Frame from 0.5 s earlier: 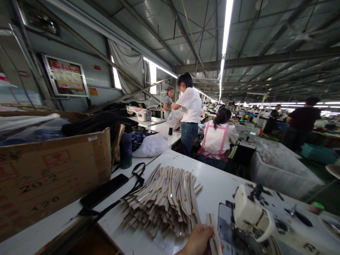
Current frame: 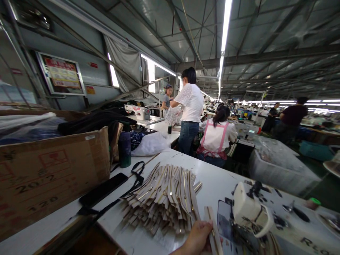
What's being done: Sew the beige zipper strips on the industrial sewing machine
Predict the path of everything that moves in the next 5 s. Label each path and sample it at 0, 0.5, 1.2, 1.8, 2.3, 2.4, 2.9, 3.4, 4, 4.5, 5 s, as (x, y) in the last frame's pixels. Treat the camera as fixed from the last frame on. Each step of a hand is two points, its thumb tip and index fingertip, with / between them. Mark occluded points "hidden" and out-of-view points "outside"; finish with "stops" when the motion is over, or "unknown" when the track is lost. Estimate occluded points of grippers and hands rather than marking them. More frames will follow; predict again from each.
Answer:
beige zipper strip: (215, 235) (225, 238) (227, 236) (227, 236) (228, 235) (228, 232) (232, 228) (233, 230) (233, 229) (235, 230) (237, 229)
left hand: (212, 219)/(216, 235) (218, 211)/(217, 205) (231, 243)/(232, 244) (230, 243)/(234, 244) (230, 239)/(233, 241) (230, 234)/(233, 236) (233, 229)/(232, 228) (233, 227)/(230, 227) (233, 229)/(232, 225) (233, 238)/(233, 230) (237, 251)/(241, 252)

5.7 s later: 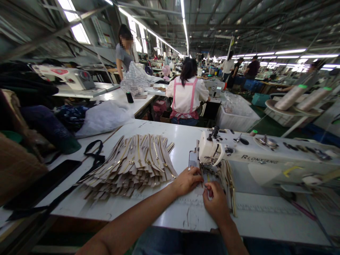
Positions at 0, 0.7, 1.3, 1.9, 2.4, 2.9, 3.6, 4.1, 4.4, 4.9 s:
beige zipper strip: (202, 169) (201, 170) (200, 166) (199, 164) (194, 162) (188, 164) (212, 190) (204, 198) (206, 206) (207, 212)
left hand: (199, 182)/(203, 182) (200, 183)/(205, 179) (200, 179)/(202, 170) (197, 179)/(201, 166) (197, 181)/(197, 168) (195, 191)/(194, 191) (208, 170)/(206, 168) (200, 173)/(202, 174) (201, 177)/(204, 177) (200, 180)/(205, 177)
right hand: (207, 190)/(205, 186) (205, 186)/(203, 188) (204, 179)/(201, 171) (204, 183)/(201, 178) stops

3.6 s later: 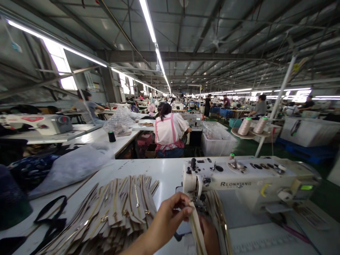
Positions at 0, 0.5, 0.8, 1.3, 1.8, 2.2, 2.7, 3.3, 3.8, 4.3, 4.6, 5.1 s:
beige zipper strip: (198, 232) (197, 249) outside outside outside outside outside outside outside outside outside (193, 243)
left hand: (191, 207)/(189, 205) (189, 213)/(191, 214) (191, 218)/(194, 219) (191, 223)/(196, 218) (191, 220)/(196, 217) (190, 217)/(195, 216) (190, 214)/(194, 212) (190, 215)/(193, 212) (191, 216)/(197, 214) (191, 216)/(197, 215) (191, 219)/(194, 219) (188, 216)/(193, 215)

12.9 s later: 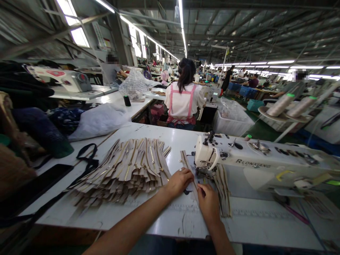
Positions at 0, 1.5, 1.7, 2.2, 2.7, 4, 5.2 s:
beige zipper strip: (192, 180) (195, 174) (195, 174) (195, 173) (197, 172) (197, 175) (196, 172)
left hand: (192, 179)/(195, 179) (196, 171)/(196, 172) (196, 170)/(196, 172) (196, 170)/(195, 171) (196, 183)/(199, 178) (195, 186)/(201, 183) (194, 184)/(198, 171)

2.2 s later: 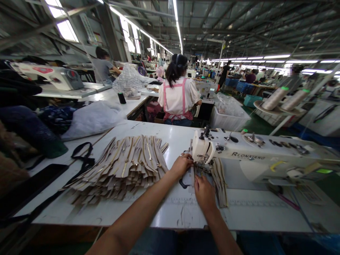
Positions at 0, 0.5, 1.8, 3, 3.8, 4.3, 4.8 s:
beige zipper strip: (192, 169) (194, 167) (194, 170) (193, 167) (183, 168) (188, 176) (198, 190)
left hand: (193, 165)/(193, 167) (194, 177)/(197, 172) (193, 180)/(198, 178) (192, 178)/(195, 166) (187, 193)/(190, 192) (197, 185)/(199, 189) (194, 171)/(192, 168)

